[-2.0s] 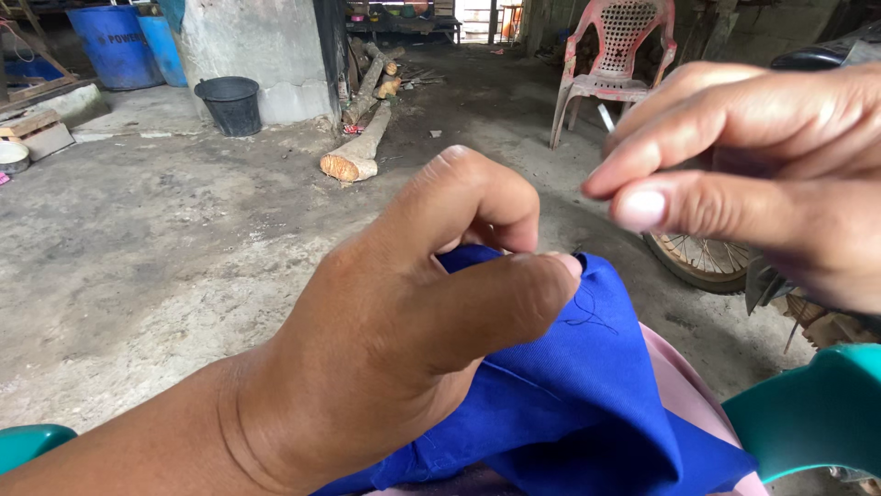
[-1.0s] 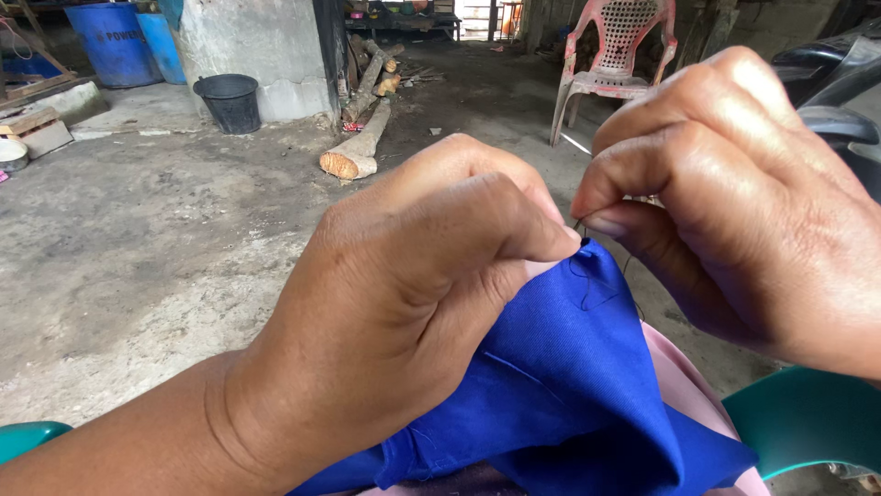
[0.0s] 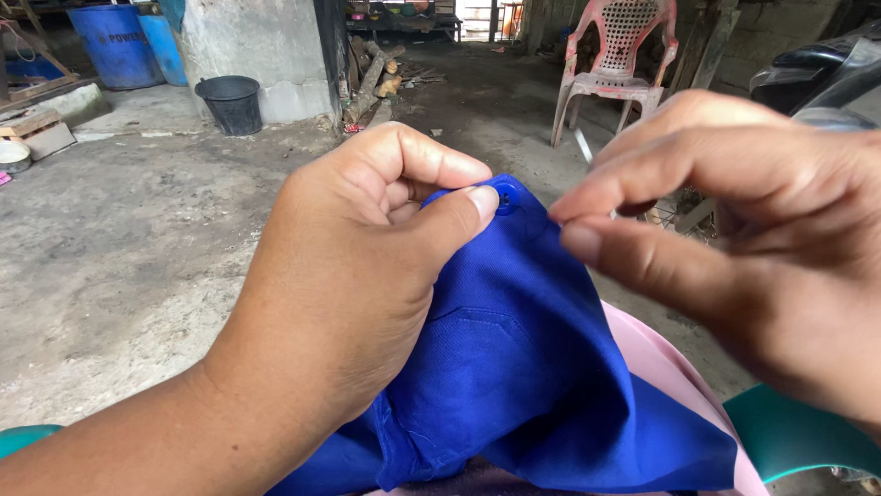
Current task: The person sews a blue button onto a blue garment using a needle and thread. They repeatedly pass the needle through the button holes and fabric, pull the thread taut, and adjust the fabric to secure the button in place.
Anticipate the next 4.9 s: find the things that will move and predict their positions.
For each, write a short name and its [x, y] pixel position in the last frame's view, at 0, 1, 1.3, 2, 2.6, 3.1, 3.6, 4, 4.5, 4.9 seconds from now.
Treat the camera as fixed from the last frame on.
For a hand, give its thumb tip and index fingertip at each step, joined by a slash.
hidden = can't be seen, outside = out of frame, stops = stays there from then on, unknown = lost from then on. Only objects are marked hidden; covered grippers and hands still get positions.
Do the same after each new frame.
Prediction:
blue button: [504, 198] [502, 190] [505, 193] [506, 197] [501, 202] [511, 210] [512, 214] [520, 218] [517, 211] [515, 206]
needle with dark thread: [584, 146] [580, 154] [579, 156] [572, 185] [599, 164] [570, 149] [564, 175] [577, 172] [566, 196] [554, 219]
left hand: [493, 200]/[490, 194] [496, 188]/[487, 188] [495, 191]/[491, 193] [494, 194]/[494, 199] [485, 198]/[486, 206] [505, 207]/[505, 203] [505, 213]/[503, 214] [510, 216]/[515, 212] [499, 199]/[502, 213] [514, 238]/[508, 204]
right hand: [580, 235]/[572, 219] [623, 226]/[599, 257] [596, 222]/[579, 213] [558, 250]/[567, 241] [594, 209]/[584, 174] [540, 248]/[562, 201] [553, 256]/[572, 233] [596, 223]/[584, 211] [568, 275]/[577, 258] [534, 302]/[572, 274]

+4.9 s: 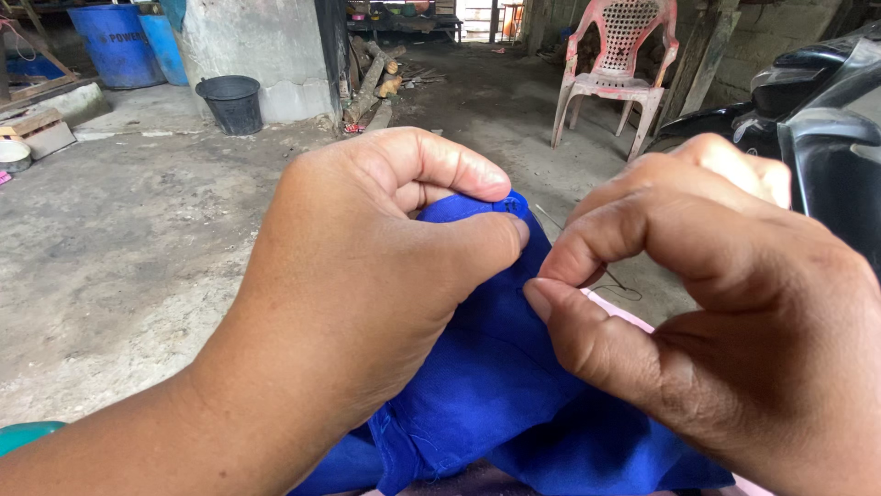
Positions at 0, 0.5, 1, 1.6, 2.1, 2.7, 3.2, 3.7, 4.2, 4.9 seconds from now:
blue garment: [496, 365] [515, 356] [507, 365] [500, 371] [491, 362] stops
blue button: [512, 207] [527, 210] [530, 235] [504, 235] [500, 224] [503, 228] [510, 229] [510, 220] [501, 227] [510, 237]
needle with dark thread: [551, 220] hidden hidden [556, 169] [553, 145] [562, 163] [575, 153] [576, 155] [573, 157] [610, 141]
left hand: [510, 239]/[505, 205] [532, 245]/[505, 187] [533, 262]/[498, 162] [494, 246]/[497, 172] [503, 243]/[485, 160] [502, 247]/[482, 161] [518, 260]/[488, 153] [491, 228]/[483, 147] [504, 250]/[482, 152] [504, 261]/[491, 165]
right hand: [531, 304]/[569, 276] [648, 106]/[628, 92] [567, 188]/[517, 247] [618, 153]/[614, 190] [574, 190]/[569, 182] [582, 161]/[579, 158] [590, 153]/[592, 151] [586, 157]/[595, 159] [587, 156]/[593, 158] [625, 137]/[637, 139]

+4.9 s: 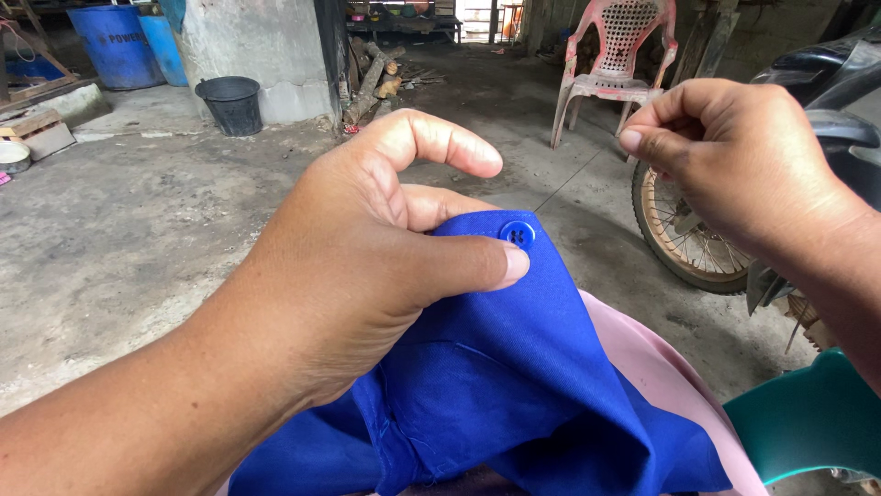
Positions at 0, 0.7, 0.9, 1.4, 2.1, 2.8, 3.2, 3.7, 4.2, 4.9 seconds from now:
blue garment: [496, 365] [495, 366] [495, 366] [503, 381] [516, 392] [529, 340] [518, 307] [523, 328] [589, 288] [557, 365]
blue button: [516, 236] [521, 235] [521, 239] [541, 255] [574, 284] [603, 204] [583, 125] [588, 152] [732, 12] [605, 187]
needle with dark thread: [614, 141] [627, 155] [626, 156] [656, 169] [651, 186] hidden hidden hidden hidden [589, 161]
left hand: [511, 260]/[497, 164] [510, 260]/[502, 168] [511, 262]/[502, 175] [526, 284]/[535, 235] [551, 290]/[573, 275] [576, 210]/[604, 176] [554, 122]/[593, 108] [480, 283]/[511, 153] [426, 355]/[449, 344] [344, 316]/[372, 258]
right hand: [629, 136]/[641, 138] [641, 151]/[652, 153] [641, 152]/[654, 154] [666, 163]/[677, 166] [661, 174]/[670, 178] [626, 224]/[611, 218] [697, 145]/[553, 156] [618, 165]/[585, 154] [693, 83]/[645, 98] [617, 199]/[607, 187]

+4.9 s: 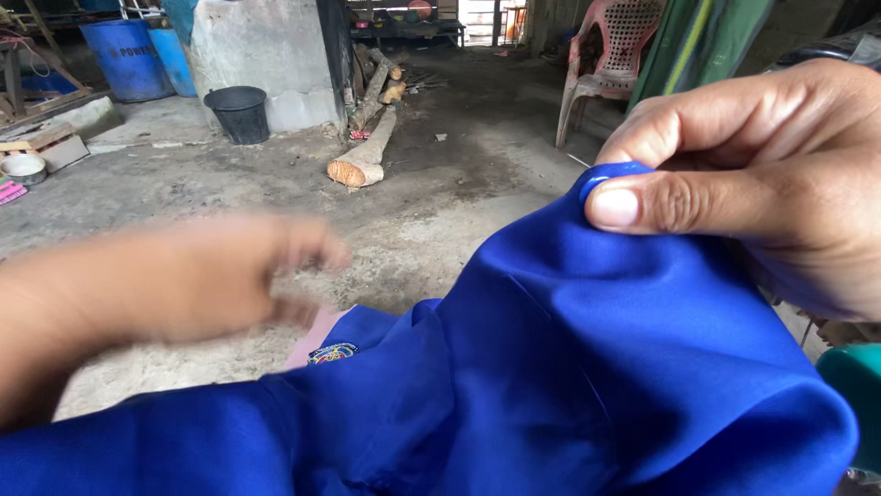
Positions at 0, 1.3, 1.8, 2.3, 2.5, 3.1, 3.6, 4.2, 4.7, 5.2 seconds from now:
blue garment: [551, 365] [575, 352] [583, 350] [581, 352] [583, 358] [578, 354] [578, 343] [574, 345] [576, 349] [578, 342]
blue button: [595, 187] [572, 202] [565, 211] [574, 195] [604, 213] [591, 203] [591, 199] [586, 202] [580, 202] [601, 191]
needle with dark thread: [578, 161] hidden [565, 160] [640, 130] hidden hidden hidden hidden [583, 205] [601, 212]
left hand: [339, 320]/[367, 261] [551, 217]/[547, 217] [545, 226]/[546, 213] [549, 208]/[548, 187] [570, 222]/[580, 189] [573, 215]/[580, 203] [556, 215]/[580, 205] [552, 210]/[578, 195] [549, 206]/[570, 216] [571, 199]/[575, 177]
right hand: [607, 199]/[597, 187] [608, 214]/[585, 211] [645, 174]/[579, 191] [659, 163]/[652, 94] [652, 166]/[648, 143] [624, 216]/[598, 201] [630, 210]/[603, 200] [636, 224]/[606, 203] [602, 216]/[575, 193] [649, 185]/[608, 109]

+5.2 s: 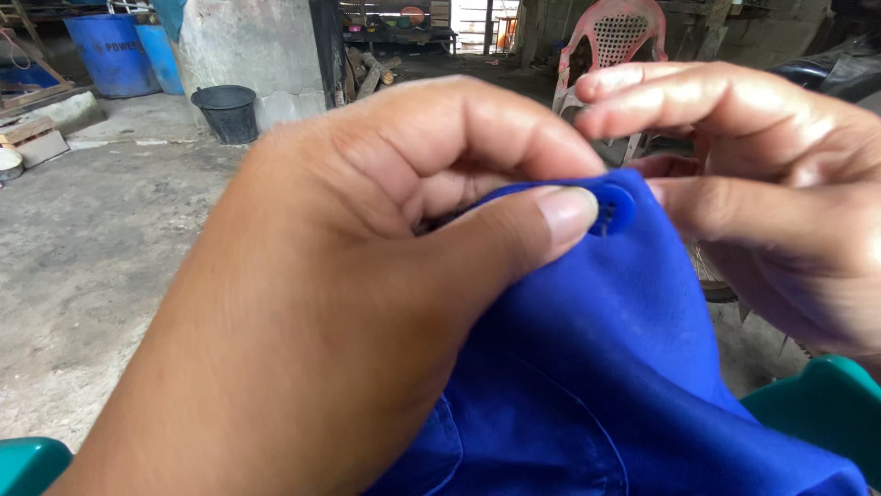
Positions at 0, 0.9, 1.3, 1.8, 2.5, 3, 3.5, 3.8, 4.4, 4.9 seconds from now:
blue garment: [585, 361] [584, 365] [567, 364] [561, 353] [566, 352] [562, 356] [590, 376] [588, 376] [586, 372] [590, 366]
blue button: [611, 209] [610, 224] [577, 220] [555, 196] [536, 185] [522, 185] [550, 196] [558, 203] [554, 206] [532, 206]
needle with dark thread: [604, 227] [599, 244] [562, 238] [543, 212] [525, 198] [517, 192] [547, 216] [583, 221] [573, 222] [784, 39]
left hand: [580, 216]/[584, 194] [585, 236]/[594, 203] [548, 226]/[569, 228] [526, 193]/[555, 188] [506, 194]/[534, 184] [494, 194]/[525, 199] [532, 216]/[537, 226] [540, 211]/[539, 221] [528, 216]/[533, 229] [505, 216]/[512, 221]
right hand: [653, 201]/[613, 125] [676, 171]/[632, 229] [767, 93]/[705, 133] [661, 161]/[556, 153] [609, 237]/[577, 229] [654, 150]/[653, 116] [569, 233]/[583, 203] [582, 232]/[619, 216] [580, 221]/[637, 206] [800, 103]/[783, 113]

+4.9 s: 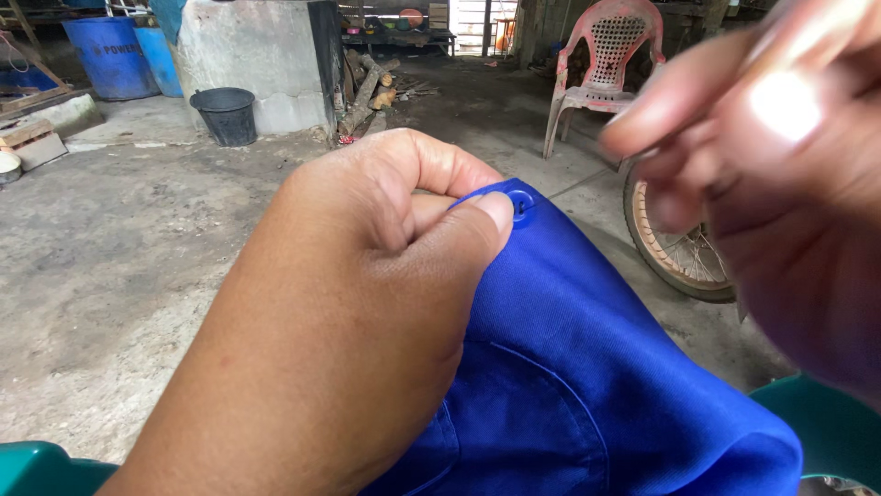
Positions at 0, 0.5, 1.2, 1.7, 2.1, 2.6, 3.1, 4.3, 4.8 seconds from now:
blue garment: [578, 365] [578, 368] [583, 372] [583, 371] [583, 379] [576, 370] [573, 369] [566, 356] [557, 356]
blue button: [520, 207] [520, 207] [518, 212] [517, 210] [518, 215] [511, 212] [522, 210] [506, 197] [475, 196]
needle with dark thread: [764, 41] [618, 74] [707, 42] [602, 141] [543, 196] [678, 80] [721, 29] [713, 48] [820, 142]
left hand: [493, 218]/[501, 222] [494, 218]/[502, 222] [490, 221]/[494, 219] [486, 220]/[495, 220] [495, 219]/[500, 225] [483, 221]/[496, 225] [498, 223]/[522, 215] [495, 199]/[510, 204] [466, 193]/[459, 203]
right hand: [781, 104]/[764, 115] [658, 160]/[629, 157] [673, 178]/[662, 183] [651, 160]/[634, 154] [531, 264]/[547, 246] [790, 139]/[766, 170] [853, 19]/[832, 96] [820, 57]/[778, 92] [675, 181]/[645, 171]

